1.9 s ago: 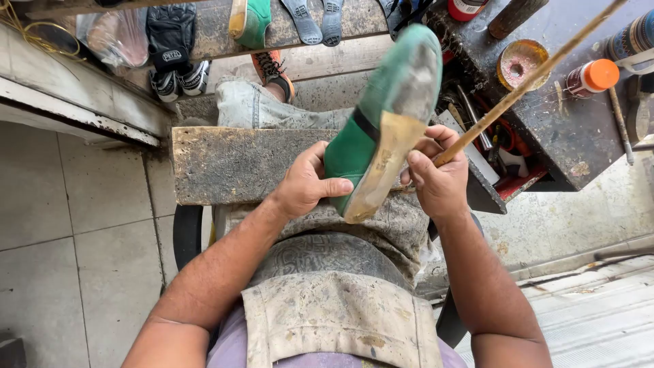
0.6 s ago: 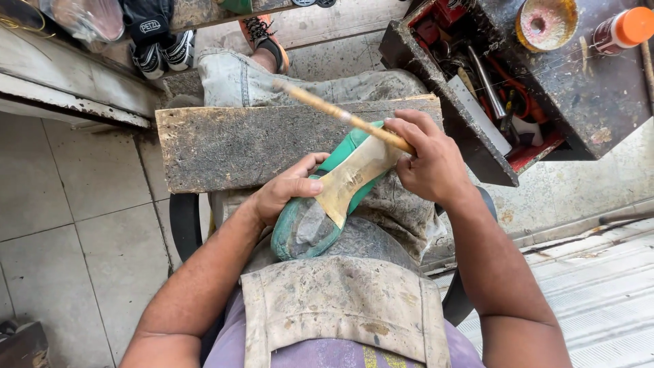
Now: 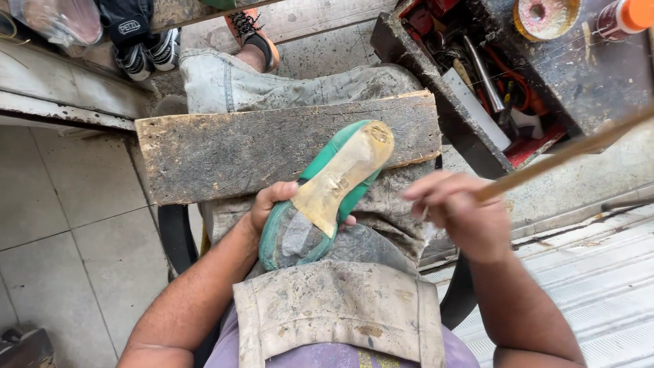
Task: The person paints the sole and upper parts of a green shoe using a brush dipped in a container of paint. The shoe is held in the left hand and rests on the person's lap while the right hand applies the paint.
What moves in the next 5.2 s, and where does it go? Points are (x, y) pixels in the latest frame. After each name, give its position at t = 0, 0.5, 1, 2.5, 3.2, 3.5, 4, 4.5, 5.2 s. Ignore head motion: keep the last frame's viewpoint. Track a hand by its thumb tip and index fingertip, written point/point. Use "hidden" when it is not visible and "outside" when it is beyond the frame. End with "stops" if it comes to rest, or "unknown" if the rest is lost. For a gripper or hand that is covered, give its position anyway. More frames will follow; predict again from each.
long wooden paintbrush: (547, 164) outside outside (508, 146) (578, 108) outside outside outside (596, 47)
left hand: (301, 188)/(347, 180) (308, 175)/(356, 176) (309, 173)/(357, 172) (316, 175)/(343, 148) (318, 178)/(343, 151) (315, 180)/(343, 152) (312, 178)/(353, 170) (311, 178)/(354, 175) (312, 179)/(352, 155)
right hand: (450, 192)/(435, 207) (584, 33)/(596, 25) outside (382, 142)/(402, 141) (449, 80)/(467, 82) (567, 76)/(585, 72) outside outside (507, 60)/(541, 50)

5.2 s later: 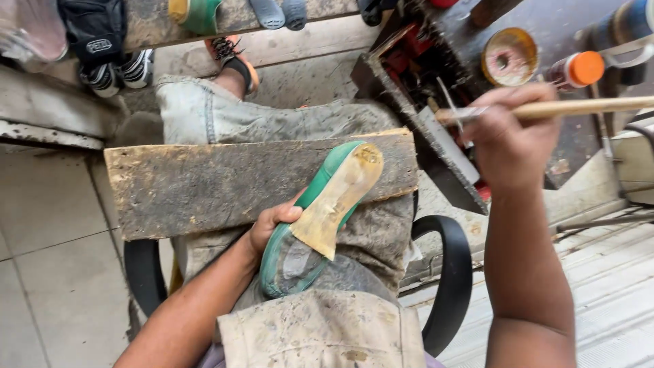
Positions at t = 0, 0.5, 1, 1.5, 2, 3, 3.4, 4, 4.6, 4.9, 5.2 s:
long wooden paintbrush: (557, 108) (495, 161) (497, 165) (501, 156) (510, 167) (523, 147) outside (623, 24) outside (653, 49) (489, 163)
right hand: (482, 111)/(511, 106) (381, 156)/(401, 153) (382, 152)/(400, 158) (385, 149)/(406, 150) (398, 159)/(414, 166) (410, 125)/(423, 126) (540, 70)/(547, 72) (531, 38)/(545, 38) (545, 25)/(553, 31) (595, 33)/(594, 40) (413, 177)/(433, 163)

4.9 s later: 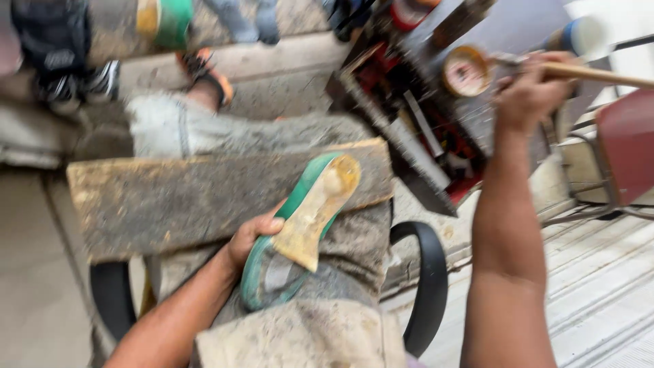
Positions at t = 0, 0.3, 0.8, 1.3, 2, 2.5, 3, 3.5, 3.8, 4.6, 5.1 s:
long wooden paintbrush: (582, 73) (460, 174) (428, 271) (439, 227) (464, 203) (509, 98) (507, 100) stops
dark brown squeeze bottle: (460, 22) (460, 22) (460, 22) (460, 22) (460, 22) (460, 22) (460, 22) (528, 5) (523, 74) stops
left hand: (279, 227)/(315, 199) (282, 223)/(312, 202) (286, 227)/(309, 199) (286, 226)/(310, 198) (285, 223)/(313, 193) (283, 226)/(310, 209) (280, 224)/(310, 210) (280, 225)/(308, 201) (278, 225)/(316, 204) (278, 225)/(317, 211) (278, 224)/(315, 215)
right hand: (536, 58)/(536, 64) (389, 189)/(406, 175) (333, 228)/(334, 240) (334, 220)/(345, 223) (361, 164)/(373, 178) (499, 147)/(500, 130) (463, 42)/(513, 11) (495, 15)/outside (515, 94)/(534, 63) (523, 90)/(510, 67) (521, 91)/(512, 66)

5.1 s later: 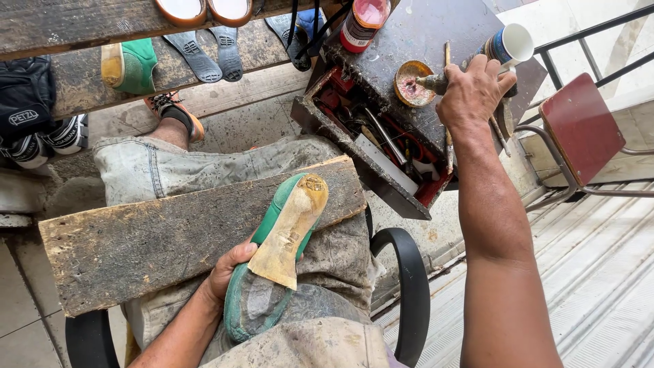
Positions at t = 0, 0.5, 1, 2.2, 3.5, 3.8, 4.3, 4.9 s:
green shoe with tan sole: (274, 256) (273, 255) (273, 256) (275, 250) (282, 245) stops
long wooden paintbrush: (448, 109) (448, 109) hidden (524, 133) (452, 138) (396, 231) (408, 206) (384, 254)
dark brown squeeze bottle: (460, 83) (453, 92) (412, 22) hidden hidden hidden hidden hidden
left hand: (253, 249)/(291, 235) (253, 249)/(285, 221) (253, 248)/(285, 222) (250, 241)/(290, 248) (257, 242)/(280, 223) (265, 240)/(284, 220) stops
right hand: (462, 98)/(450, 78) (449, 107)/(453, 83) (393, 29)/(415, 11) (472, 123)/(483, 118) (467, 122)/(441, 126) (313, 260)/(323, 242) (322, 200)/(336, 196) (290, 250)/(307, 245)

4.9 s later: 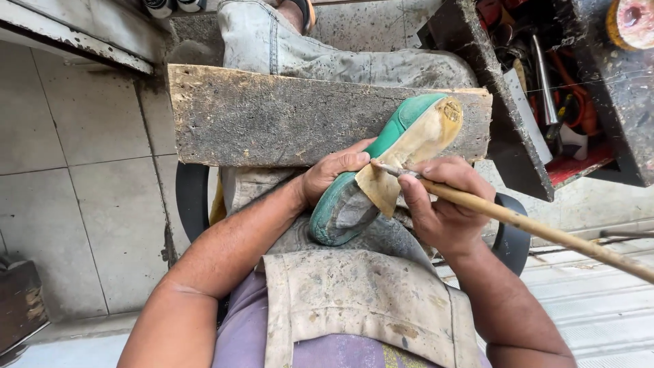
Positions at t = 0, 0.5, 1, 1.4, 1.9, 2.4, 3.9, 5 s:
long wooden paintbrush: (516, 220) (509, 248) (523, 228) (556, 175) (604, 131) (532, 143) outside (540, 157)
left hand: (370, 156)/(393, 138) (370, 155)/(386, 139) (373, 155)/(390, 141) (368, 151)/(392, 138) (370, 152)/(397, 142) (365, 154)/(390, 139) (344, 154)/(392, 169) (353, 154)/(371, 169)
right hand: (402, 175)/(424, 176) (383, 192)/(400, 192) (391, 189)/(413, 191) (440, 141)/(459, 146) (479, 101)/(495, 106) (410, 154)/(433, 149) outside (446, 173)/(470, 157)

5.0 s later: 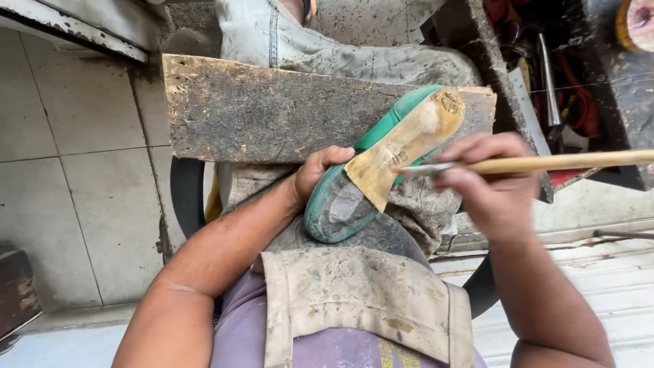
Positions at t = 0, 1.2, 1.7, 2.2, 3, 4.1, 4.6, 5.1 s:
long wooden paintbrush: (542, 163) (516, 251) (520, 234) (523, 247) (553, 245) (489, 270) (495, 235) outside
left hand: (351, 152)/(368, 168) (354, 161)/(382, 139) (356, 163)/(385, 141) (353, 162)/(383, 142) (353, 162)/(381, 140) (362, 164)/(388, 141) (366, 159)/(386, 139) (350, 157)/(381, 139)
right hand: (445, 175)/(470, 160) (414, 220)/(418, 231) (417, 210)/(431, 222) (407, 204)/(417, 216) (430, 179)/(437, 197) (378, 205)/(377, 217) (389, 196)/(401, 204) (518, 146)/(526, 150)

